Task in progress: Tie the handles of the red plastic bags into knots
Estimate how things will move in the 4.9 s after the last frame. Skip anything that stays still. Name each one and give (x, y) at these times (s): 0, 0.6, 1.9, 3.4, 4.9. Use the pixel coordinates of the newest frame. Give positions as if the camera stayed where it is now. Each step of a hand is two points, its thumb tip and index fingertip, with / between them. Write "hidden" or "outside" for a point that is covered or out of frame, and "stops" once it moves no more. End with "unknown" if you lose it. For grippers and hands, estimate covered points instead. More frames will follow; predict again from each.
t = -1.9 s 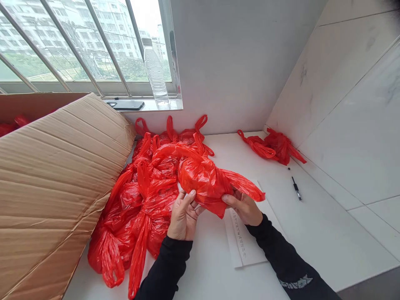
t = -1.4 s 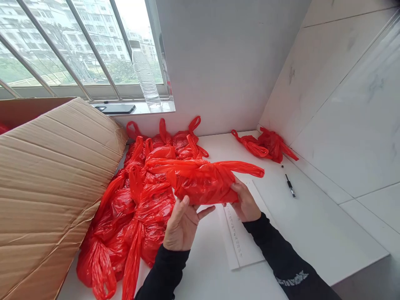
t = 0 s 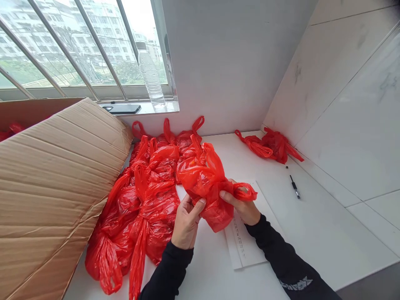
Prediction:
red plastic bag with knotted handles: (208, 187) (212, 197) (212, 223) (197, 200) (199, 246)
red plastic bag with knotted handles: (257, 146) (257, 146) (257, 146) (257, 146) (194, 189)
left hand: (207, 199)/(204, 185) (200, 194)/(201, 188) (199, 195)/(203, 190) (210, 211)/(207, 191) (194, 196)/(191, 186)
right hand: (221, 192)/(220, 190) (223, 191)/(222, 188) (218, 200)/(221, 203) (226, 182)/(220, 177) (212, 188)/(205, 184)

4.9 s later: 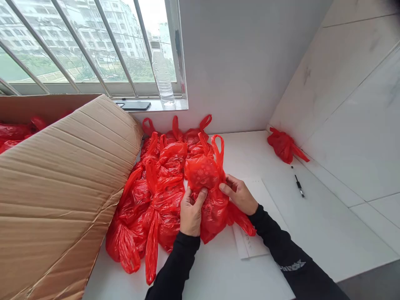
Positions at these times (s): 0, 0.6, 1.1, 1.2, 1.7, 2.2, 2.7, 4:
red plastic bag with knotted handles: (205, 182) (222, 189) (221, 195) (221, 197) (223, 208) (223, 202) (220, 199) (217, 194)
left hand: (204, 189)/(200, 180) (216, 195)/(213, 189) (209, 191)/(206, 183) (208, 191)/(205, 183) (215, 193)/(214, 191) (216, 196)/(213, 188) (212, 195)/(207, 185) (210, 195)/(202, 180)
right hand: (222, 182)/(214, 178) (231, 178)/(226, 180) (228, 183)/(226, 188) (227, 185)/(226, 190) (227, 182)/(224, 184) (224, 187)/(223, 183) (222, 192)/(222, 176) (223, 193)/(222, 173)

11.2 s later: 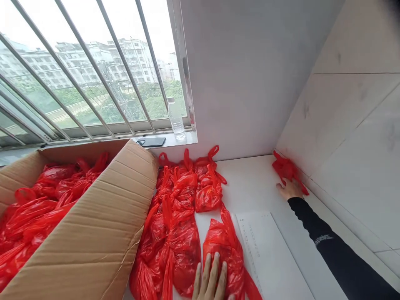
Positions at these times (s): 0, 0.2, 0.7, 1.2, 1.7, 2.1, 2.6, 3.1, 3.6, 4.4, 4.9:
red plastic bag with knotted handles: (286, 170) (279, 172) (263, 182) (210, 210) (220, 217) (223, 217) (223, 219) (226, 221) (224, 219) (225, 216) (227, 213)
right hand: (280, 183)/(280, 180) (277, 187)/(277, 182) (268, 184)/(266, 183) (227, 208)/(226, 200) (230, 210)/(230, 214) (231, 212)/(231, 209) (233, 212)/(231, 209) (234, 212)/(230, 204) (232, 211)/(231, 202) (231, 214)/(233, 195) (239, 207)/(239, 192)

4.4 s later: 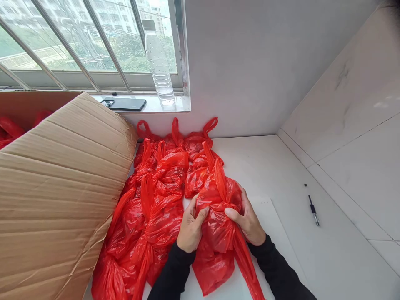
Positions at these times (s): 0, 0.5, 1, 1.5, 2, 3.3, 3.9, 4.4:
red plastic bag with knotted handles: (219, 210) (223, 205) (218, 198) (217, 197) (219, 196) (215, 197) (217, 195) (219, 195)
left hand: (209, 207)/(205, 189) (214, 211)/(212, 192) (209, 205)/(210, 193) (212, 209)/(206, 191) (218, 214)/(210, 191) (214, 210)/(201, 188) (216, 212)/(209, 191) (214, 208)/(211, 192)
right hand: (229, 208)/(230, 182) (238, 198)/(237, 178) (229, 202)/(236, 180) (226, 210)/(237, 180) (228, 207)/(236, 182) (226, 207)/(237, 181) (226, 206)/(234, 183) (230, 203)/(232, 189)

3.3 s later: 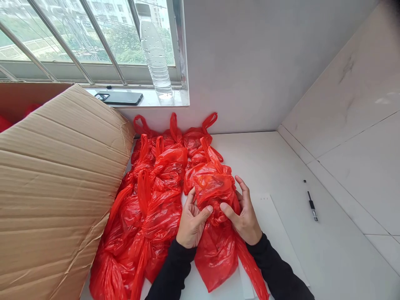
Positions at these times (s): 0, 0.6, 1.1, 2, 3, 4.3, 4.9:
red plastic bag with knotted handles: (214, 193) (216, 192) (218, 192) (214, 208) (214, 216) (218, 223) (158, 153)
left hand: (213, 207)/(200, 185) (215, 209)/(208, 188) (213, 205)/(209, 189) (202, 199)/(204, 186) (211, 210)/(205, 192) (209, 204)/(204, 192) (158, 151)/(154, 148)
right hand: (225, 203)/(236, 177) (225, 203)/(233, 180) (230, 200)/(232, 186) (228, 205)/(228, 202) (228, 205)/(219, 190) (233, 199)/(223, 185) (232, 198)/(221, 194)

